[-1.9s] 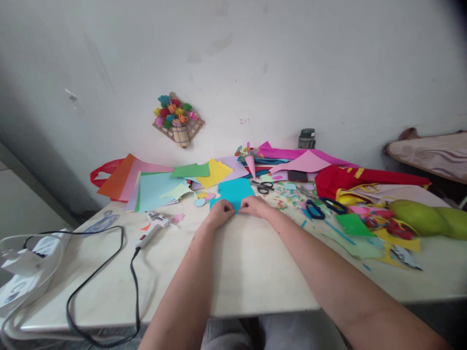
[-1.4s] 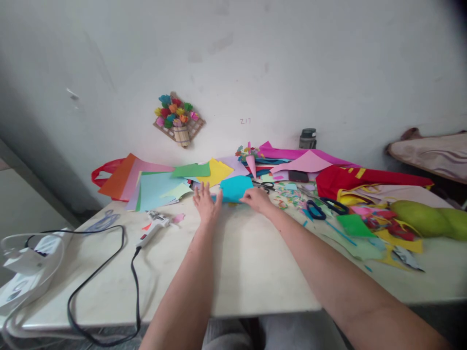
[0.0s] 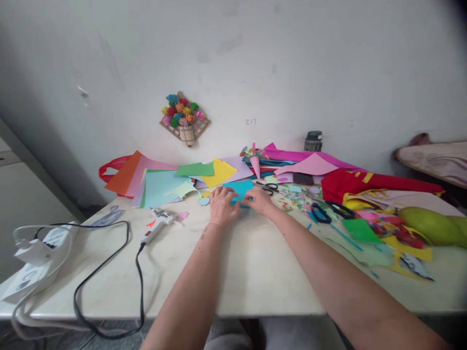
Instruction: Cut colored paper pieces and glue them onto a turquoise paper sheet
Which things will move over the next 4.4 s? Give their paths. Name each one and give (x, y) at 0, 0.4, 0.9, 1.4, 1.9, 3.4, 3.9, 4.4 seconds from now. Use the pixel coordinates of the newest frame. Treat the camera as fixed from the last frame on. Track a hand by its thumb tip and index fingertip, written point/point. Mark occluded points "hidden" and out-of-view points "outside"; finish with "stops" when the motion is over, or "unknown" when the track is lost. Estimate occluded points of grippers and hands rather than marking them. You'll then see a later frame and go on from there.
left hand: (239, 202)/(239, 197) (241, 213)/(240, 213) (237, 213)/(237, 213) (239, 212)/(236, 214) (238, 213)/(236, 209) (246, 211)/(243, 198) (246, 211)/(244, 201) (247, 211)/(246, 203)
right hand: (242, 201)/(245, 203) (245, 213)/(246, 213) (243, 212)/(244, 212) (243, 213)/(246, 213) (244, 213)/(250, 213) unknown

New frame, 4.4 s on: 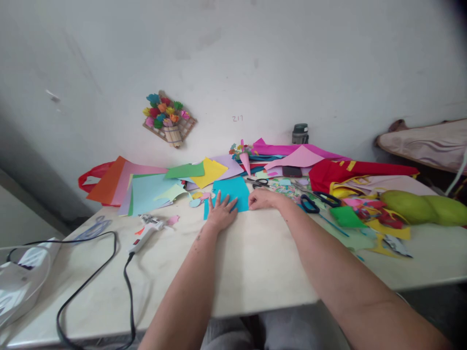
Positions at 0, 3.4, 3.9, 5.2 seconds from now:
left hand: (238, 209)/(238, 201) (243, 209)/(235, 201) (234, 211)/(225, 202) (225, 215)/(219, 217)
right hand: (252, 208)/(252, 210) (251, 210)/(258, 201) (249, 209)/(252, 204) (231, 210)/(231, 192)

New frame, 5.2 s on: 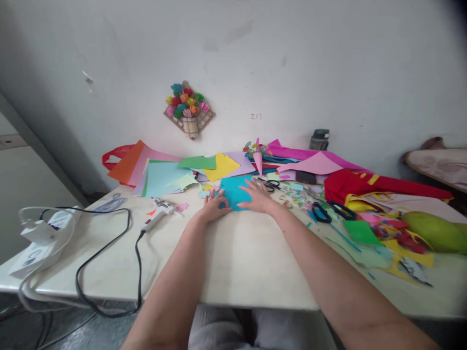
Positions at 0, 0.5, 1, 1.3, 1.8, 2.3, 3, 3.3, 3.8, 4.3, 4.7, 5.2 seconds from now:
left hand: (232, 210)/(227, 211) (231, 209)/(225, 209) (225, 207)/(218, 206) (224, 207)/(215, 206) (219, 202)/(211, 202) (217, 208)/(210, 207) (219, 213)/(215, 210) (218, 212)/(215, 210) (220, 209)/(215, 212) (220, 210)/(216, 212) stops

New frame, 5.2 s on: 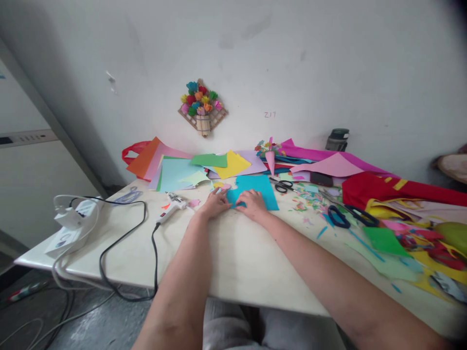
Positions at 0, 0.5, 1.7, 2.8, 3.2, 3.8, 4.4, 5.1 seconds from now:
right hand: (236, 207)/(236, 205) (236, 206)/(238, 207) (236, 206)/(236, 200) (242, 208)/(230, 208) (243, 208)/(240, 195) (251, 209)/(253, 189) (268, 210)/(268, 190) (266, 205)/(268, 187)

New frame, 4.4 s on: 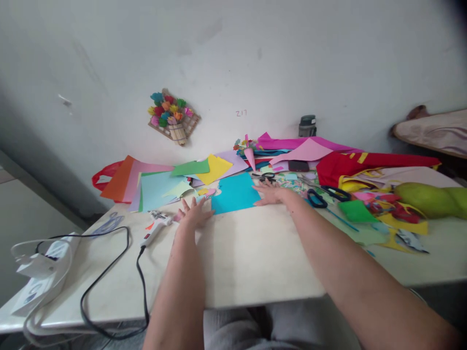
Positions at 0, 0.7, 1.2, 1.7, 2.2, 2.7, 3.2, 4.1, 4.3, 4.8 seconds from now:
left hand: (214, 211)/(204, 198) (241, 210)/(238, 199) (235, 206)/(235, 198) (235, 205)/(234, 200) (235, 202)/(234, 201) (233, 203)/(235, 203) (234, 204)/(235, 204) (233, 205)/(232, 205) stops
right hand: (255, 207)/(252, 186) (252, 202)/(251, 184) (253, 200)/(251, 202) (252, 195)/(250, 199) (250, 191)/(247, 193) (245, 199)/(243, 200) (243, 201)/(241, 202) (242, 202)/(243, 203) stops

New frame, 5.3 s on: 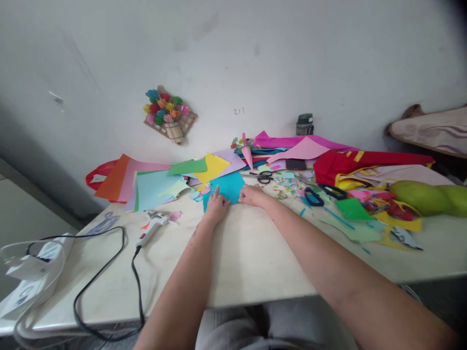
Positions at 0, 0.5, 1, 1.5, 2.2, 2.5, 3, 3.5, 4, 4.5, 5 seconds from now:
left hand: (229, 202)/(227, 204) (229, 202)/(226, 205) (231, 201)/(226, 194) (231, 201)/(226, 194) (231, 201)/(226, 195) (231, 201)/(226, 195) (240, 200)/(234, 189) (241, 199)/(238, 196) (241, 201)/(238, 202) (241, 199)/(240, 199) (240, 202)/(238, 202)
right hand: (238, 200)/(242, 202) (233, 201)/(242, 202) (234, 202)/(242, 202) (243, 200)/(247, 200) (246, 199)/(249, 200) stops

